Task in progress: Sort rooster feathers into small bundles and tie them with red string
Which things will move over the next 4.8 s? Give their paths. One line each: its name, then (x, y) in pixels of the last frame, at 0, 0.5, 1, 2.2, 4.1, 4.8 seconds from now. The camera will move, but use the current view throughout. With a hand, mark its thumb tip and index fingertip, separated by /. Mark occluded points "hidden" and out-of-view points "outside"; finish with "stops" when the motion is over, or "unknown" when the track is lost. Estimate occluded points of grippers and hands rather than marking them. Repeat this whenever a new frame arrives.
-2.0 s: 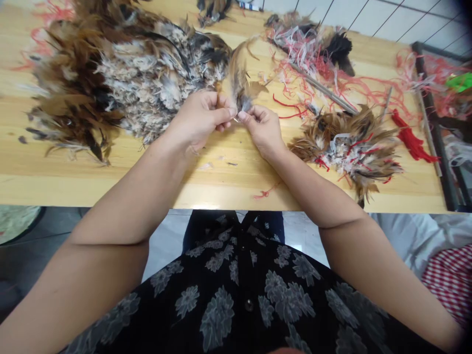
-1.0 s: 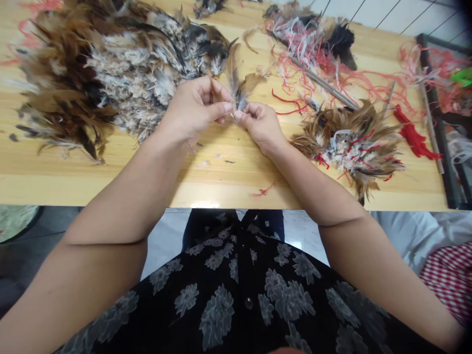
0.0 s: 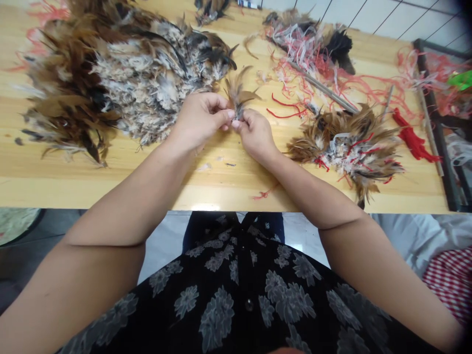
small bundle of brown rooster feathers: (238, 96) (242, 94) (232, 90) (251, 83) (243, 93) (249, 87)
left hand: (246, 110)/(228, 116) (248, 117)/(227, 117) (247, 110)/(225, 115) (221, 112)/(211, 112) (245, 104)/(222, 107) (227, 112)/(215, 107)
right hand: (219, 119)/(239, 126) (213, 115)/(238, 126) (215, 115)/(241, 128) (228, 103)/(239, 120) (217, 110)/(237, 125) (224, 104)/(235, 120)

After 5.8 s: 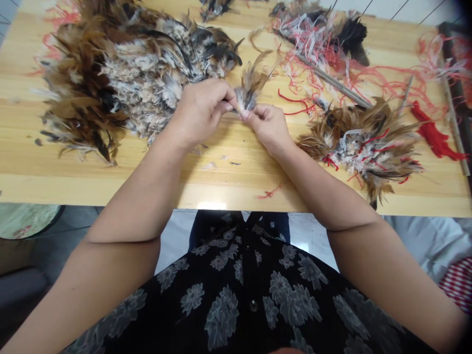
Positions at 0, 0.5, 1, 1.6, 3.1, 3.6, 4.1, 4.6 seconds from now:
left hand: (235, 110)/(228, 109) (242, 105)/(236, 103) (244, 108)/(231, 116) (211, 71)/(202, 74) (226, 99)/(209, 100) (235, 93)/(213, 100) (245, 106)/(221, 106) (234, 95)/(218, 96)
right hand: (223, 108)/(241, 123) (221, 111)/(242, 126) (225, 112)/(242, 124) (234, 114)/(239, 124) (228, 101)/(243, 120) (230, 97)/(241, 117) (231, 105)/(242, 120) (232, 103)/(242, 118)

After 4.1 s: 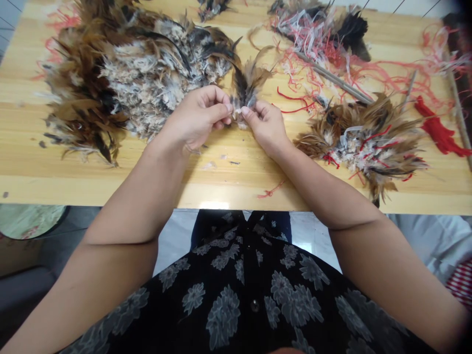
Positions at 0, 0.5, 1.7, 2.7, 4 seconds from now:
small bundle of brown rooster feathers: (248, 84) (251, 81) (262, 73) (253, 80) (247, 85)
left hand: (244, 105)/(220, 106) (233, 94)/(217, 96) (215, 95)/(213, 90) (220, 95)/(205, 92) (243, 106)/(221, 107)
right hand: (230, 105)/(241, 120) (231, 102)/(241, 117) (233, 89)/(251, 110) (230, 100)/(247, 116) (221, 103)/(247, 118)

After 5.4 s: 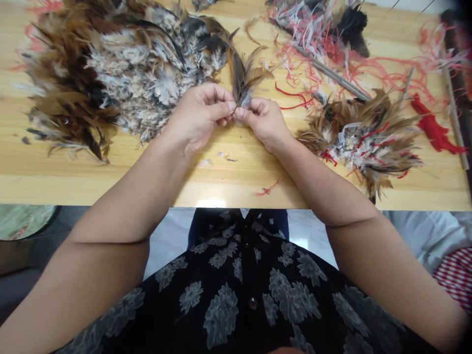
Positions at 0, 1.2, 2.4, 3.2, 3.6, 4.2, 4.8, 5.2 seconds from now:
small bundle of brown rooster feathers: (243, 81) (248, 85) (270, 70) (257, 70) (256, 68) (240, 68) (251, 70) (266, 64)
left hand: (243, 106)/(224, 101) (253, 102)/(226, 104) (247, 118)/(241, 109) (252, 108)/(237, 111) (256, 110)/(236, 106) (251, 99)/(228, 110) (251, 109)/(228, 104) (226, 105)/(217, 100)
right hand: (214, 105)/(239, 117) (215, 97)/(240, 101) (237, 71)/(252, 100) (240, 84)/(245, 100) (230, 85)/(248, 102) (216, 85)/(241, 102) (219, 96)/(245, 109) (244, 83)/(253, 95)

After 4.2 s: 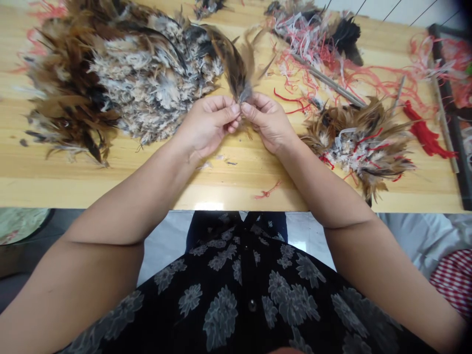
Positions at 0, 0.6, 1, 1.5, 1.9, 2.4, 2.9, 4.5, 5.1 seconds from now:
small bundle of brown rooster feathers: (240, 75) (250, 76) (265, 71) (264, 72) (256, 75) (246, 81) (246, 84) (257, 80) (251, 82)
left hand: (251, 104)/(228, 114) (251, 114)/(228, 109) (226, 109)/(218, 104) (240, 127)/(235, 121) (244, 91)/(220, 98) (245, 102)/(222, 102) (248, 101)/(224, 104) (258, 120)/(234, 111) (257, 110)/(230, 109)
right hand: (217, 91)/(240, 106) (219, 101)/(244, 113) (244, 88)/(252, 100) (239, 86)/(251, 100) (232, 90)/(248, 108) (228, 98)/(243, 114) (221, 99)/(238, 115) (225, 84)/(254, 110) (223, 89)/(248, 111)

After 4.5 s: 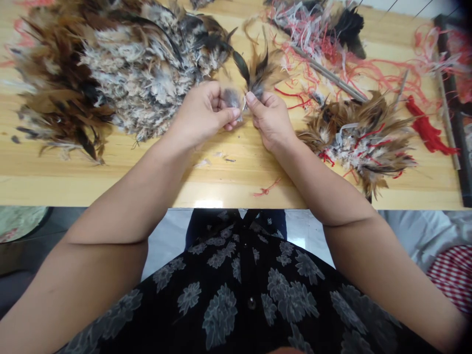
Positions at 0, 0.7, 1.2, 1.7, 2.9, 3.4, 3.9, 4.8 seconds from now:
small bundle of brown rooster feathers: (256, 74) (250, 76) (245, 81) (239, 86) (235, 87) (220, 78) (216, 67) (213, 72)
left hand: (257, 116)/(233, 107) (256, 105)/(229, 104) (253, 103)/(223, 102) (252, 100)/(218, 102) (247, 113)/(226, 114) (238, 96)/(222, 102) (234, 89)/(215, 94) (236, 92)/(221, 95)

